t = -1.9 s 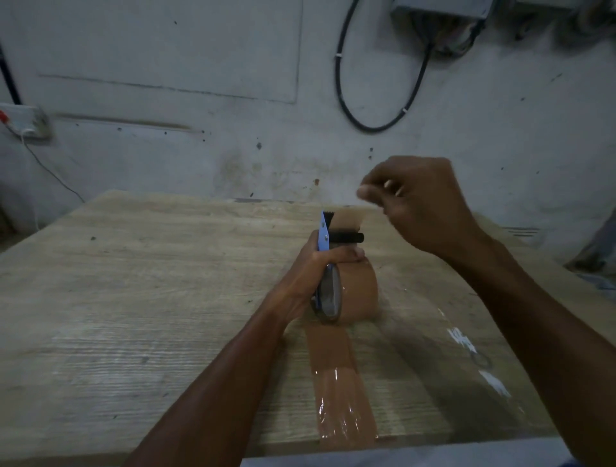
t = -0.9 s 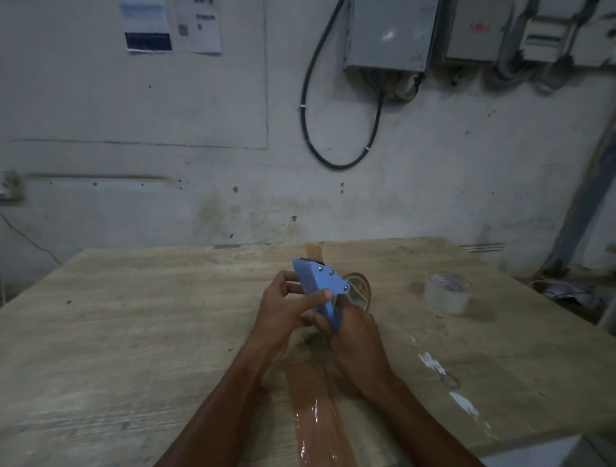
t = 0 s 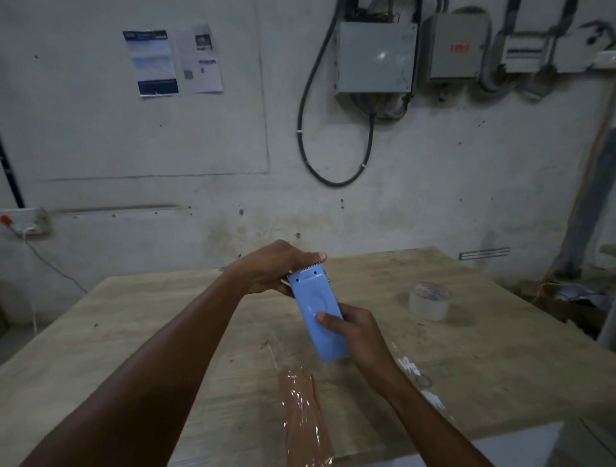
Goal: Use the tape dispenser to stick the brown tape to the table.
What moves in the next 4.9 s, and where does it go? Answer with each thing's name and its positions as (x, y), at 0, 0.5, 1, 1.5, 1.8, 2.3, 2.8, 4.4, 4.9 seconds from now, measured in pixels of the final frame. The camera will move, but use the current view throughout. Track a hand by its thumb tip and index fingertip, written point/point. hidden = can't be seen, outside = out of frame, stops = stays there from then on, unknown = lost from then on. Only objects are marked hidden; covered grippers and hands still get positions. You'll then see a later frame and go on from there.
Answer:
blue tape dispenser with brown tape roll: (320, 313) (320, 314) (317, 329) (320, 393) (322, 419) (321, 455) (320, 447) hidden hidden
left hand: (327, 255)/(318, 274) (311, 266)/(315, 272) (294, 277)/(306, 279) (295, 341)/(296, 340) (302, 356)/(297, 362) (312, 367)/(293, 368) (309, 361)/(301, 360) (333, 367)/(334, 336) (336, 366)/(336, 337)
right hand: (316, 313)/(314, 312) (317, 315)/(314, 316) (309, 316)/(317, 343) (303, 369)/(308, 384) (306, 390)/(303, 413) (298, 419)/(304, 436) (301, 408)/(299, 426) unknown

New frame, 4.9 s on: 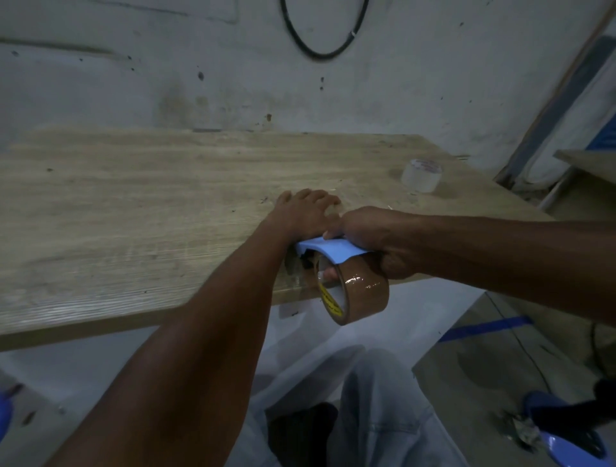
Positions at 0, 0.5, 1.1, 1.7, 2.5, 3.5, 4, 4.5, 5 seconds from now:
blue tape dispenser with brown tape roll: hidden (352, 286) (356, 297) (357, 299) (362, 323) (368, 334) (371, 341) (334, 356) (365, 375)
left hand: (339, 220)/(337, 198) (341, 215)/(337, 199) (353, 224)/(337, 203) (353, 227)/(338, 203) (363, 238)/(341, 209) (365, 238)/(342, 212) (375, 254)/(344, 218) (374, 252)/(346, 219) (362, 233)/(331, 203)

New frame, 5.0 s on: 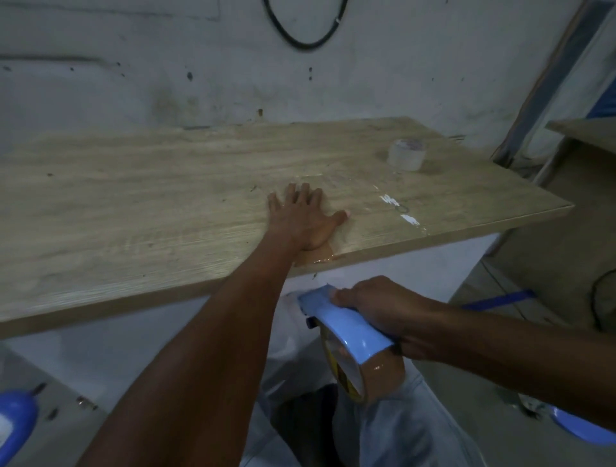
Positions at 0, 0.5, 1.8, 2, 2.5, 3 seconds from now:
blue tape dispenser with brown tape roll: (351, 337) (369, 319) (332, 157) (330, 159) stops
left hand: (347, 211)/(318, 185) (338, 201)/(313, 182) (276, 178)/(257, 168) (277, 177)/(256, 167) (275, 178)/(256, 172) (273, 180)/(257, 175)
right hand: (330, 296)/(335, 311) (346, 284)/(351, 299) (323, 185)/(326, 179) (321, 180)/(321, 175) (324, 186)/(322, 165) (323, 183)/(324, 167)

